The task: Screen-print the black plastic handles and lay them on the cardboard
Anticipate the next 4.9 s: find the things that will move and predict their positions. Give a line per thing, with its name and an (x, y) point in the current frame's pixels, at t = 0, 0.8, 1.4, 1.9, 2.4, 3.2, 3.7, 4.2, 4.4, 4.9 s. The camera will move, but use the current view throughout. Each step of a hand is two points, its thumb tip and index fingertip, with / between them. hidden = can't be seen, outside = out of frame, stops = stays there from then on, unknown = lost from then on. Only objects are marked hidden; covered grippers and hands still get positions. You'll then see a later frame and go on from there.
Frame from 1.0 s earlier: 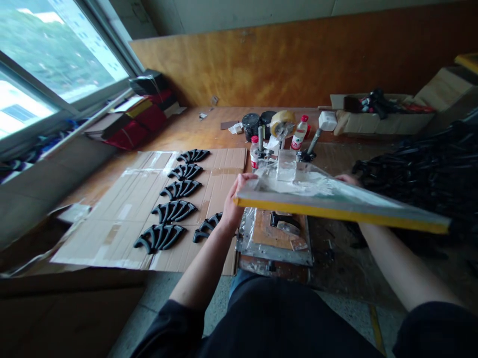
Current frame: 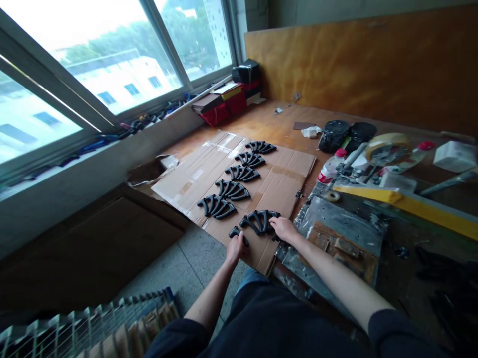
bunch of black plastic handles: (260, 221) (254, 220) (255, 214) (255, 210) (285, 157) stops
black plastic handle: (239, 236) (237, 228) (236, 216) (236, 208) (271, 149) hidden hidden hidden hidden hidden
black plastic handle: hidden hidden hidden hidden hidden hidden hidden hidden outside (427, 287)
left hand: (242, 231)/(246, 240) (246, 229)/(250, 240) (263, 227)/(256, 218) (268, 221)/(261, 218) (293, 167)/(287, 165) unknown
right hand: (272, 223)/(271, 224) (266, 217)/(270, 215) (268, 224)/(268, 216) (274, 216)/(275, 227) (273, 222)/(272, 225) outside outside outside outside (408, 288)/(406, 275)

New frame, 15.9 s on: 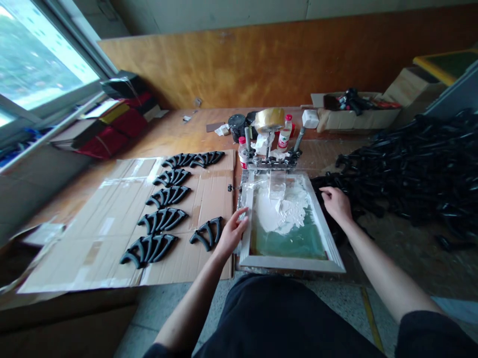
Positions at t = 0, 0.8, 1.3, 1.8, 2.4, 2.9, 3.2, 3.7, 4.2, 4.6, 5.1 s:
screen-printing frame with yellow edge: (285, 221) (283, 219) (288, 218) (311, 165) (311, 165) (311, 165) (310, 165) (286, 221) (282, 218) (282, 218) (293, 211)
ink-covered squeegee: (277, 185) (271, 219) (277, 151) (277, 151) (277, 151) (277, 151) (277, 151) (277, 151) (273, 221) (274, 229) (276, 152)
black plastic handle: hidden hidden hidden (275, 213) (193, 247) stops
black plastic handle: hidden hidden hidden hidden (321, 205) (287, 212) (274, 220) hidden hidden hidden hidden
left hand: (248, 217)/(248, 211) (251, 224)/(247, 214) (242, 209)/(247, 207) (263, 207)/(271, 213) (200, 242)/(205, 256) (233, 175)/(240, 180) (236, 164)/(248, 180) (245, 210)/(247, 203) (250, 219)/(248, 212) (250, 220)/(248, 212) (237, 194)/(248, 196)

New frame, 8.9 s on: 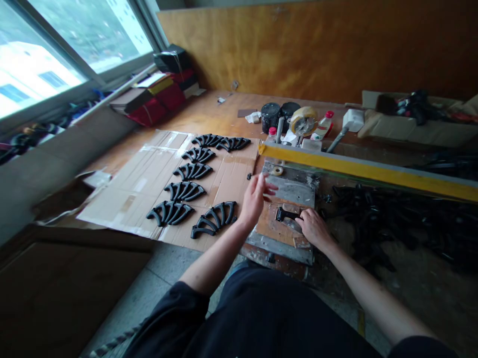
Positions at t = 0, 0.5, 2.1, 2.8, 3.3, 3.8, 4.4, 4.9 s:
screen-printing frame with yellow edge: (355, 169) (355, 169) (355, 169) (355, 169) (355, 169) (355, 169) (355, 169) (348, 180)
black plastic handle: (232, 211) (232, 211) (229, 181) (240, 155) stops
black plastic handle: (223, 214) (223, 214) (220, 183) (233, 154) stops
black plastic handle: (215, 218) (215, 218) (211, 184) (228, 153) stops
black plastic handle: (208, 224) (208, 224) (203, 186) (221, 154) stops
black plastic handle: (202, 231) (202, 231) (195, 191) (214, 156) (217, 158) stops
black plastic handle: (288, 215) (207, 237) (189, 223) hidden hidden hidden (234, 201) (234, 201)
black plastic handle: hidden hidden hidden hidden hidden (356, 237) (310, 212) (287, 216)
left hand: (264, 178)/(274, 183) (215, 229)/(225, 233) (224, 196)/(221, 192) (235, 165)/(232, 157) unknown
right hand: (297, 219)/(301, 221) (231, 232)/(230, 230) (225, 195)/(223, 191) (227, 200)/(228, 195) unknown

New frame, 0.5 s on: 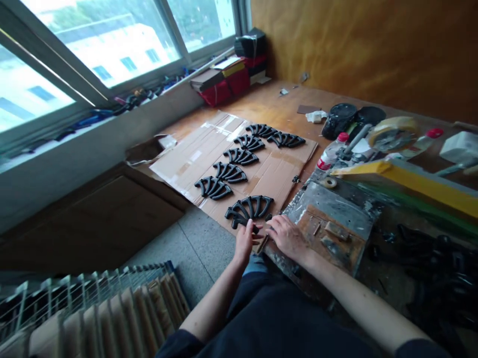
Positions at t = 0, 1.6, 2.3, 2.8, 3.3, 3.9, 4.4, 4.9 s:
screen-printing frame with yellow edge: (411, 184) (411, 184) (411, 184) (411, 184) (411, 184) (411, 184) (449, 232) (345, 247)
black plastic handle: (267, 206) (275, 177) (292, 153) (294, 156) stops
black plastic handle: (258, 206) (266, 176) (285, 151) stops
black plastic handle: (250, 208) (257, 174) (280, 148) stops
black plastic handle: (242, 211) (249, 175) (273, 147) stops
black plastic handle: (235, 216) (241, 177) (265, 147) stops
black plastic handle: (245, 225) (229, 204) hidden hidden hidden (275, 199) (276, 199) (278, 200)
black plastic handle: hidden hidden hidden hidden (418, 300) (368, 246) (333, 237) hidden
left hand: (252, 220)/(258, 226) (266, 191)/(263, 185) (283, 162)/(282, 153) unknown
right hand: (268, 229)/(267, 226) (268, 189)/(266, 185) (267, 195)/(268, 190) unknown

